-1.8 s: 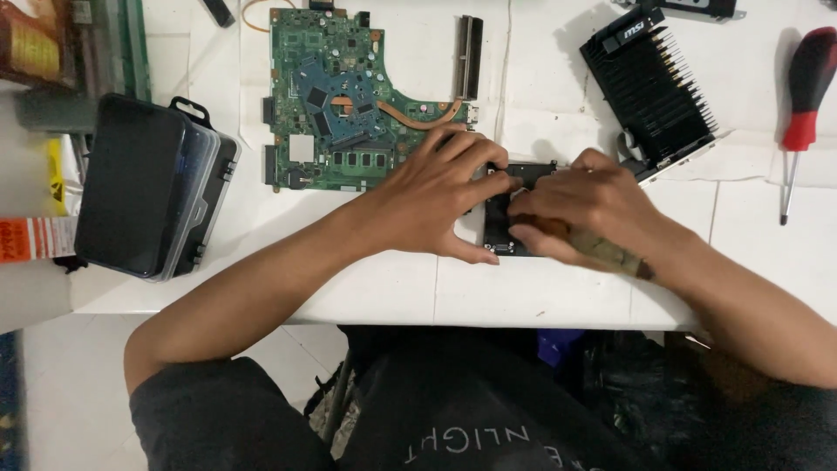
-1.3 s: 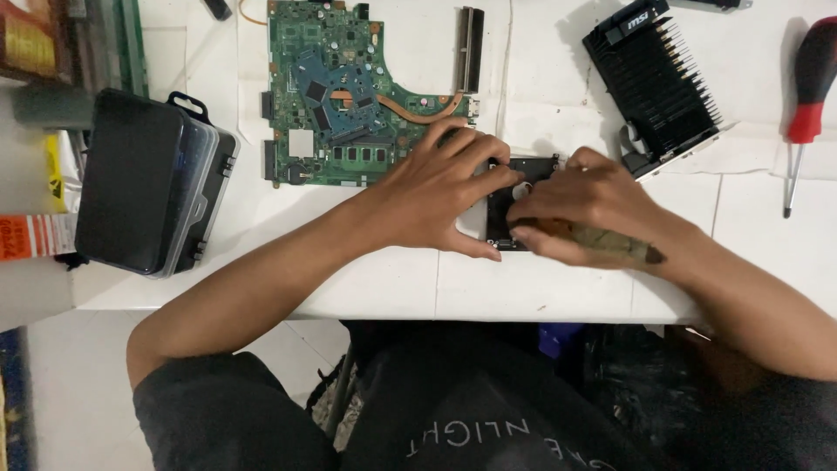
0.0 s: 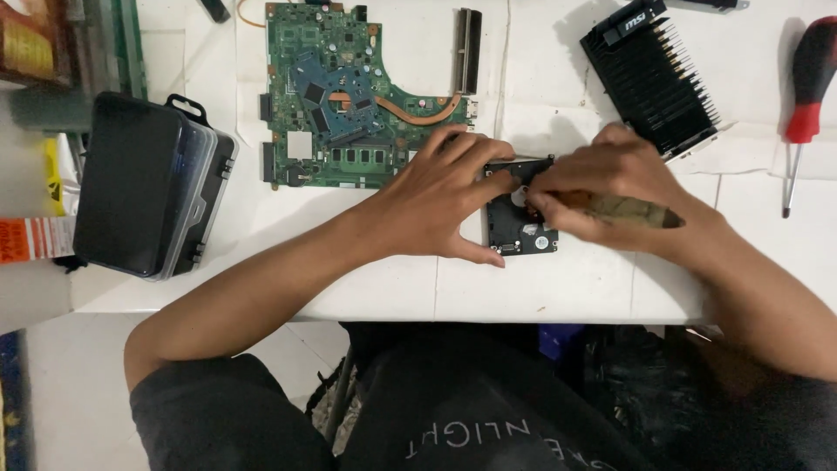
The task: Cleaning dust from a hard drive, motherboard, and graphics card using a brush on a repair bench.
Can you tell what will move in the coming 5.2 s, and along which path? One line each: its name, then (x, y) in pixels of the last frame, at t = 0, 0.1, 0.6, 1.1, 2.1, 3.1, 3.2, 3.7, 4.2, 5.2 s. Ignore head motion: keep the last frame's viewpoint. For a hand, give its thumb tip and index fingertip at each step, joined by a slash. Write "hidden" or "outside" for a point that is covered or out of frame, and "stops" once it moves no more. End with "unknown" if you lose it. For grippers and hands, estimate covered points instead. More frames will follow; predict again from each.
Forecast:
paintbrush with taped wooden handle: (602, 207) (588, 220) (601, 208) (576, 247) (576, 244) (591, 211) (581, 237) (597, 231) (569, 274) (577, 262)
left hand: (503, 266)/(508, 186) (502, 266)/(501, 189) (503, 265)/(510, 176) (509, 269)/(507, 172) (498, 275)/(517, 165) (497, 274)/(511, 173) (497, 275)/(510, 175) (501, 280)/(516, 177) stops
right hand: (532, 201)/(537, 197) (529, 203)/(533, 208) (533, 205)/(529, 206) (506, 246)/(505, 234) (506, 245)/(501, 234) (521, 210)/(523, 210) (516, 215)/(517, 214) (523, 223)/(520, 216) (501, 255)/(501, 245) (510, 260)/(520, 254)

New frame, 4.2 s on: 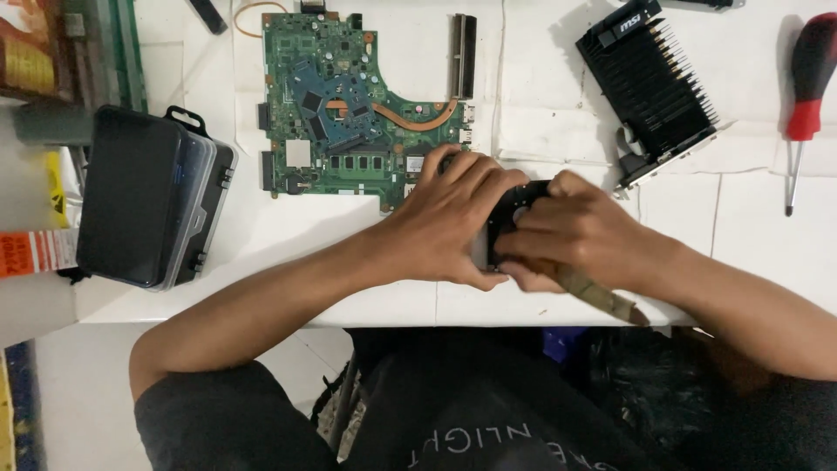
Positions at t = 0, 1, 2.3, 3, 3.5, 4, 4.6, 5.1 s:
black hard drive: (517, 220) (520, 223) hidden outside stops
paintbrush with taped wooden handle: (570, 279) (578, 266) outside outside (741, 197) (669, 239) (650, 243) (649, 170)
small blue circuit board: (328, 107) (328, 107) (328, 107) (328, 107) (351, 87) (356, 99) (360, 98) (541, 159)
right hand: (502, 261)/(501, 251) (511, 265)/(520, 259) outside outside (685, 167)/(649, 120) (600, 209)/(578, 183) (578, 222)/(559, 189) (593, 157)/(601, 121)

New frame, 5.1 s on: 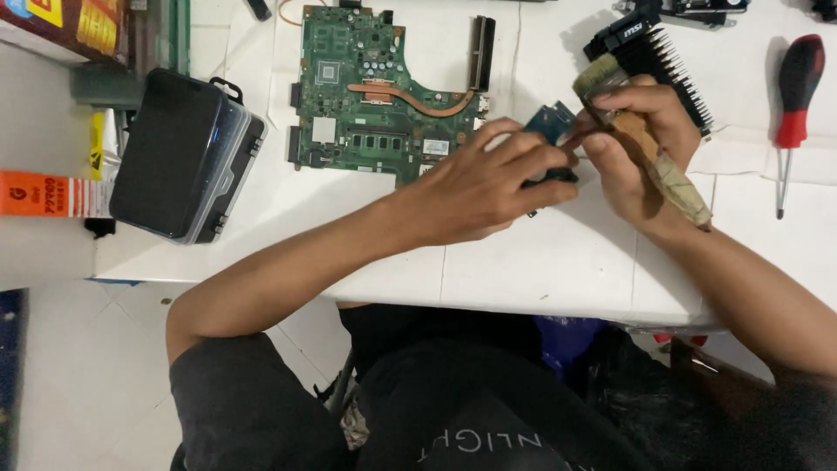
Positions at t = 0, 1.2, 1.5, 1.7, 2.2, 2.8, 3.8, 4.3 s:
paintbrush with taped wooden handle: (646, 148) (597, 212) (593, 212) (583, 227) (558, 253) (559, 251) (555, 253) (601, 209)
small blue circuit board: (547, 141) (505, 190) (512, 201) (501, 195) (507, 192) stops
left hand: (517, 172)/(567, 185) (503, 128)/(553, 183) (495, 132)/(513, 144) (507, 133)/(525, 192) (511, 138)/(509, 200) (513, 131)/(517, 191) (519, 135)/(519, 189) (515, 135)/(553, 174)
right hand: (595, 135)/(603, 105) (541, 200)/(536, 179) (532, 207)/(529, 185) (521, 219)/(514, 209) (505, 240)/(492, 223) (505, 240)/(497, 228) (509, 230)/(501, 216) (538, 189)/(534, 183)

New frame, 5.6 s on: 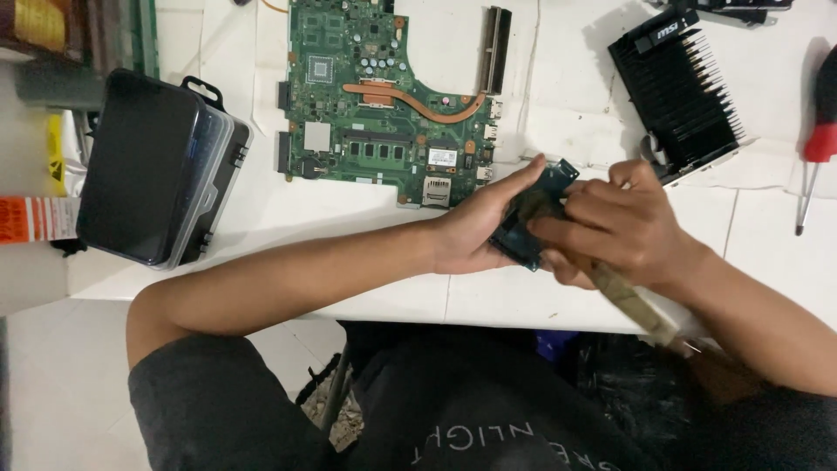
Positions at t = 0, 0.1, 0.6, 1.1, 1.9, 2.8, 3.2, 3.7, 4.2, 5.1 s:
paintbrush with taped wooden handle: (602, 275) (638, 239) (638, 240) (595, 289) (598, 285) (623, 262) (631, 257) (604, 287) (634, 258) (618, 279)
left hand: (544, 156)/(569, 206) (541, 158)/(589, 195) (545, 158)/(591, 192) (547, 158)/(545, 217) (545, 155)/(547, 214) (551, 155)/(590, 201) (545, 154)/(590, 200) (545, 153)/(540, 218) (546, 155)/(596, 194) (547, 156)/(567, 218)
right hand: (544, 249)/(536, 235) (577, 207)/(571, 204) (583, 208)/(571, 201) (542, 259)/(532, 239) (547, 259)/(535, 236) (566, 230)/(552, 227) (575, 224)/(559, 213) (554, 255)/(541, 239) (572, 231)/(559, 221) (560, 261)/(548, 235)

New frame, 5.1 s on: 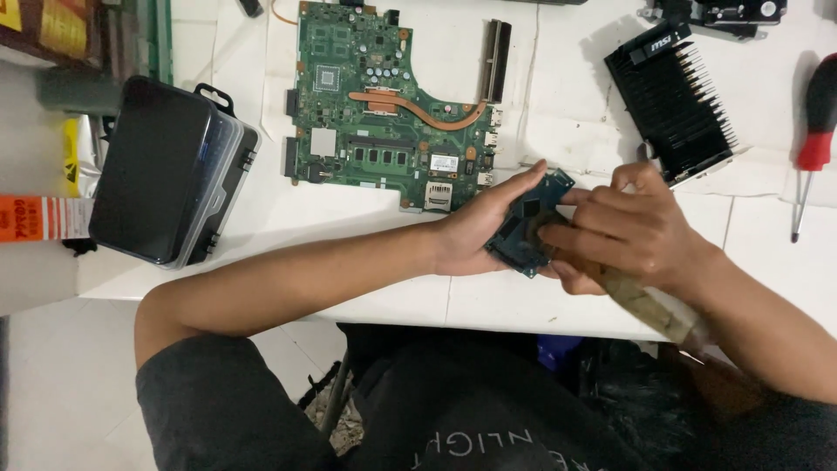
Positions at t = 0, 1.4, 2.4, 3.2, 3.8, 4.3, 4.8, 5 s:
right hand: (557, 264)/(546, 239) (557, 249)/(549, 230) (553, 248)/(547, 229) (551, 251)/(545, 230) stops

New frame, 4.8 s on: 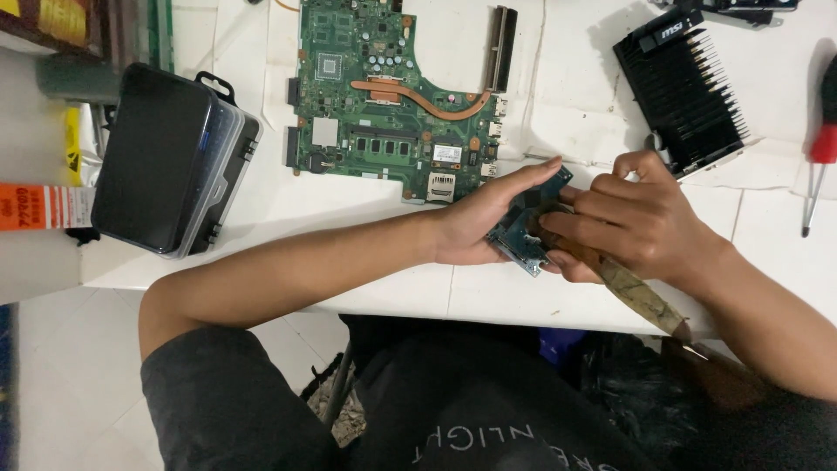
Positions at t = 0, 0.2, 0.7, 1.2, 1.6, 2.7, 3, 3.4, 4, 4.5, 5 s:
left hand: (560, 158)/(563, 213) (559, 162)/(565, 214) (564, 165)/(570, 211) (562, 185)/(577, 200) stops
right hand: (547, 242)/(547, 223) (547, 244)/(548, 222) (546, 243)/(547, 222) (548, 246)/(547, 222) (547, 244)/(546, 224) (546, 245)/(546, 223) (550, 241)/(547, 223) (547, 246)/(545, 224) (546, 246)/(545, 222) (552, 232)/(545, 221) (558, 228)/(544, 222)

